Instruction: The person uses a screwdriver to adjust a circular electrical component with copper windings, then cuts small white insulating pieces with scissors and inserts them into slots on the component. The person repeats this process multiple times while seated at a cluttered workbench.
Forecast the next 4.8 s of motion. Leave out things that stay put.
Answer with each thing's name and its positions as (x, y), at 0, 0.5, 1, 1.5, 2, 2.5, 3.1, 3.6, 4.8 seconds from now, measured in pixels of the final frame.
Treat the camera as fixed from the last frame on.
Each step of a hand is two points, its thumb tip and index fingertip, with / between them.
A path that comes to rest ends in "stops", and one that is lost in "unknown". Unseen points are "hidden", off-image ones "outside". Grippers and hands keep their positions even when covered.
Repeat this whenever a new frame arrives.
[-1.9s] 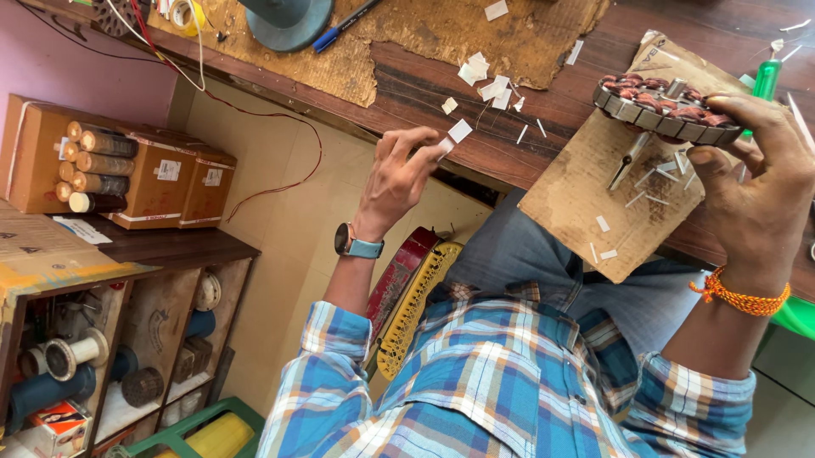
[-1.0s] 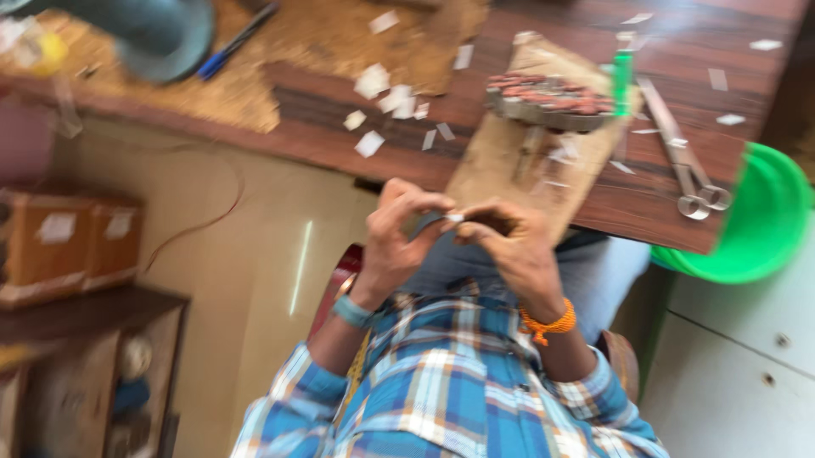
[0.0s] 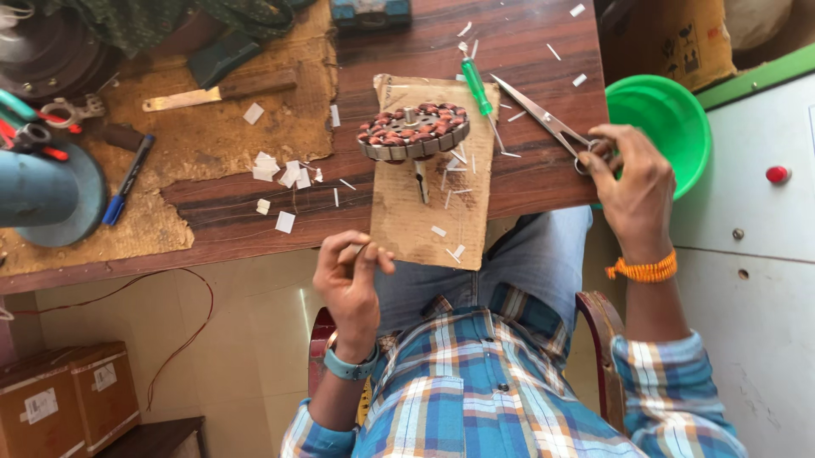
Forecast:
steel scissors: (553, 123) (579, 183) (481, 289) (474, 283) (469, 280) (474, 279) (545, 228) (550, 229) (529, 215)
small white insulating piece: (378, 254) (413, 242) (459, 237) (447, 237) (438, 239) (443, 242) (470, 271) (484, 252) (447, 246)
left hand: (373, 246)/(369, 238) (413, 244)/(414, 236) (451, 234)/(455, 225) (441, 230)/(444, 227) (433, 229)/(434, 229) (438, 232)/(439, 237) (468, 276)/(460, 215) (484, 261)/(477, 246) (433, 245)/(434, 229)
right hand: (581, 158)/(596, 135) (587, 234)/(608, 178) (484, 354)/(452, 298) (478, 351)/(451, 303) (476, 345)/(458, 309) (481, 338)/(470, 318) (485, 274)/(484, 236) (497, 256)/(499, 243) (480, 260)/(477, 238)

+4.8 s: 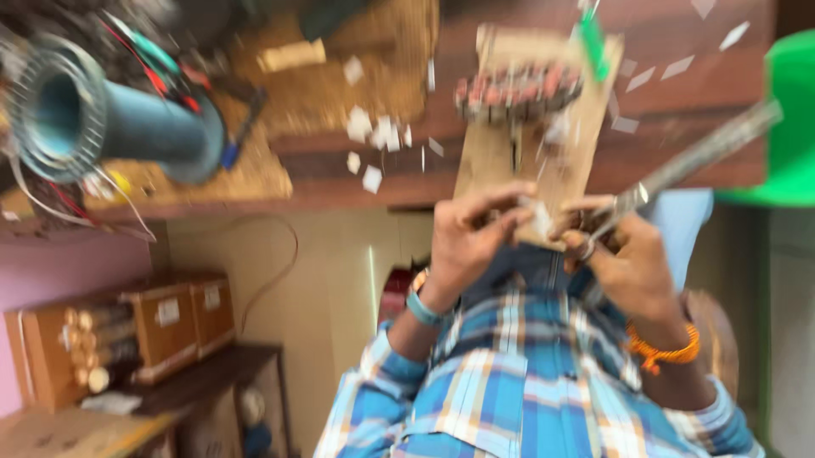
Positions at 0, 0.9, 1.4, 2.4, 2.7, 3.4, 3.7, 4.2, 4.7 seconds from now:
steel scissors: (641, 193) (546, 267) (544, 262) (542, 261) (541, 260) (590, 225) (539, 258) (540, 268) (547, 265)
small white insulating piece: (539, 218) (519, 212) (513, 210) (508, 211) (506, 210) (505, 197) (517, 208) (514, 215) (514, 221)
left hand: (523, 216)/(526, 198) (507, 203)/(511, 199) (502, 203)/(504, 199) (499, 200)/(501, 200) (497, 201)/(500, 199) (495, 197)/(495, 175) (502, 207)/(509, 196) (504, 211)/(507, 209) (509, 216)/(512, 213)
right hand: (572, 237)/(571, 213) (556, 345)/(531, 304) (560, 346)/(531, 300) (555, 333)/(535, 297) (555, 331)/(535, 295) (556, 292)/(554, 247) (534, 342)/(518, 276) (546, 336)/(541, 297) (555, 332)/(555, 313)

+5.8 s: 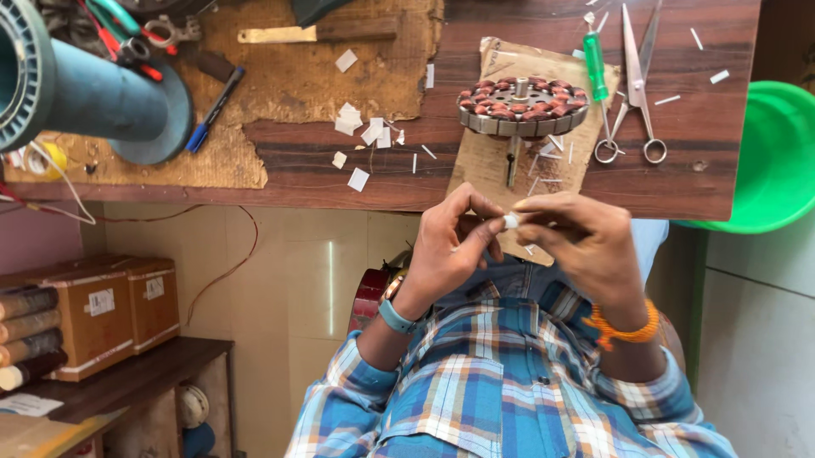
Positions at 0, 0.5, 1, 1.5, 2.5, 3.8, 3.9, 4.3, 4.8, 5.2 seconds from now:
small white insulating piece: (511, 221) (520, 235) (523, 221) (521, 209) (541, 210) (528, 201) (527, 199) (535, 220) (519, 266) (529, 252)
left hand: (497, 223)/(493, 221) (514, 229)/(522, 220) (522, 217)/(518, 217) (513, 211)/(513, 207) (533, 215)/(533, 207) (523, 211)/(520, 207) (524, 211)/(520, 207) (535, 219)/(535, 210) (516, 279)/(528, 257) (533, 253)/(524, 245)
right hand: (525, 233)/(524, 206) (532, 233)/(537, 226) (529, 223)/(539, 210) (526, 201)/(532, 194) (554, 213)/(558, 196) (541, 200)/(533, 187) (539, 199)/(532, 183) (543, 211)/(545, 195) (521, 260)/(523, 256) (540, 246)/(534, 239)

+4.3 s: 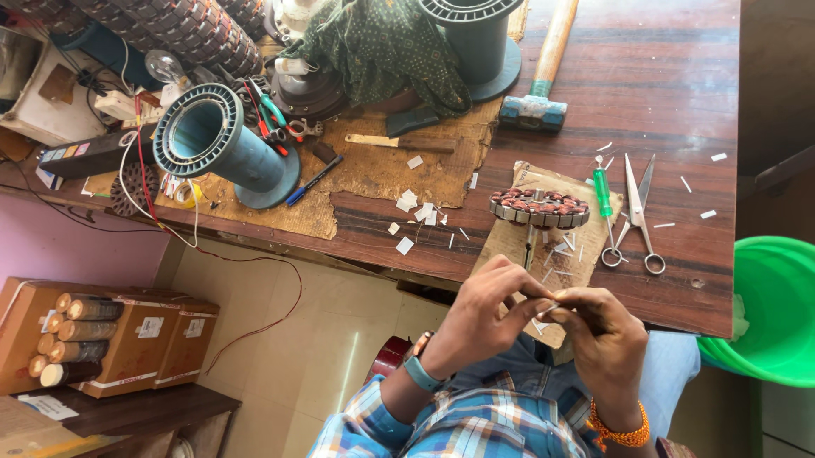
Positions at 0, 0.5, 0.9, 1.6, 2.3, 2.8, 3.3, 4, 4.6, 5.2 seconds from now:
circular stator with copper windings: (539, 207) (539, 207) (539, 207) (556, 213) (547, 235) (553, 236) stops
small white insulating piece: (548, 309) (530, 347) (541, 339) (634, 290) (580, 243) (587, 249) (572, 249) (577, 247) stops
left hand: (545, 304)/(545, 296) (524, 353)/(535, 332) (544, 338)/(535, 328) (552, 229)/(564, 167) (549, 255)/(563, 212) (554, 258)/(569, 215) (553, 254)/(572, 219) (557, 254)/(573, 219) stops
right hand: (557, 306)/(560, 293) (535, 347)/(537, 346) (552, 337)/(549, 333) (640, 289)/(651, 288) (589, 240)/(595, 245) (592, 244)/(605, 250) (581, 244)/(591, 247) (581, 242)/(593, 243) (586, 244)/(595, 238) (587, 244)/(600, 245)

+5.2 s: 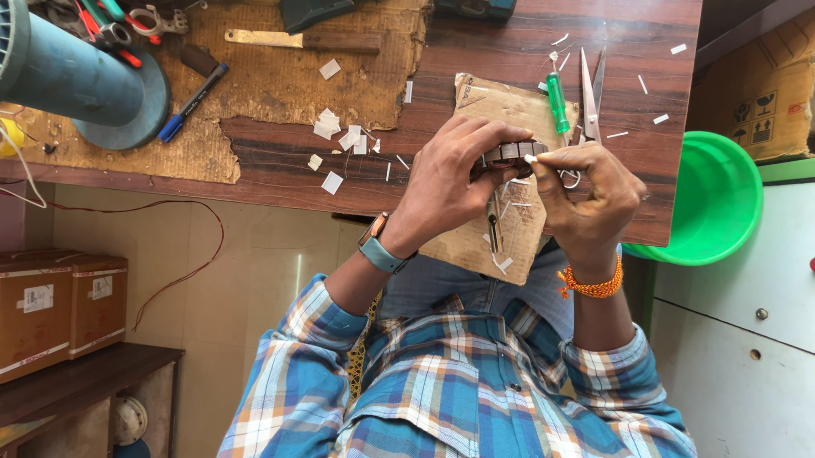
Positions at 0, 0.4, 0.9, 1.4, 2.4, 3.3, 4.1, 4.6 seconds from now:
circular stator with copper windings: (508, 155) (508, 154) (499, 162) (510, 167) (504, 186) (488, 199) (486, 201) (506, 193)
small white insulating piece: (530, 159) (520, 162) (516, 169) (519, 179) (511, 199) hidden hidden hidden
left hand: (507, 172)/(525, 131) (512, 171)/(527, 134) (505, 176)/(510, 141) (508, 186)/(517, 149) (507, 210)/(507, 159) (498, 224)/(473, 194) (494, 240)/(495, 215) (503, 211)/(505, 177)
right hand: (536, 158)/(551, 158) (529, 165)/(535, 159) (525, 173)/(535, 163) (526, 186)/(535, 177) (506, 209)/(524, 164) (494, 226)/(505, 189) (491, 236)/(507, 197) (502, 205)/(523, 168)

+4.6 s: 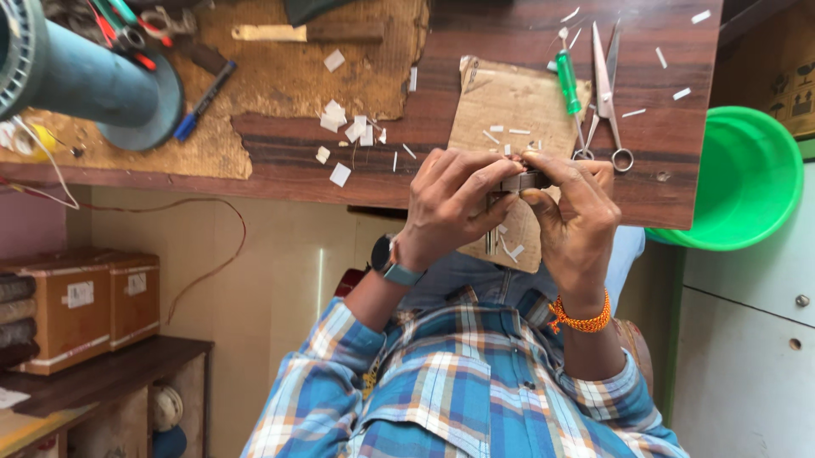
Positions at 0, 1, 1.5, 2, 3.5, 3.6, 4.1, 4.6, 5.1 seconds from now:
circular stator with copper windings: (516, 177) (457, 173) (449, 180) (449, 183) (445, 182) (447, 183) (445, 180) (458, 171) (462, 173)
green-handled screwdriver: (569, 89) (566, 78) (626, 168) (522, 226) (537, 207) (540, 208) (494, 219) (489, 217) (518, 220)
left hand: (514, 196)/(514, 160) (494, 221)/(442, 126) (483, 234)/(441, 139) (481, 242)/(443, 146) (462, 254)/(457, 147) (460, 256)/(456, 154) (456, 256)/(450, 153) (484, 226)/(444, 135) (485, 245)/(464, 142)
right hand: (512, 189)/(533, 150) (545, 90)/(570, 51) (661, 169)/(636, 172) (517, 233)/(508, 197) (511, 222)/(479, 194) (520, 220)/(484, 194) (488, 234)/(469, 194) (477, 234)/(470, 184) (512, 234)/(485, 193)

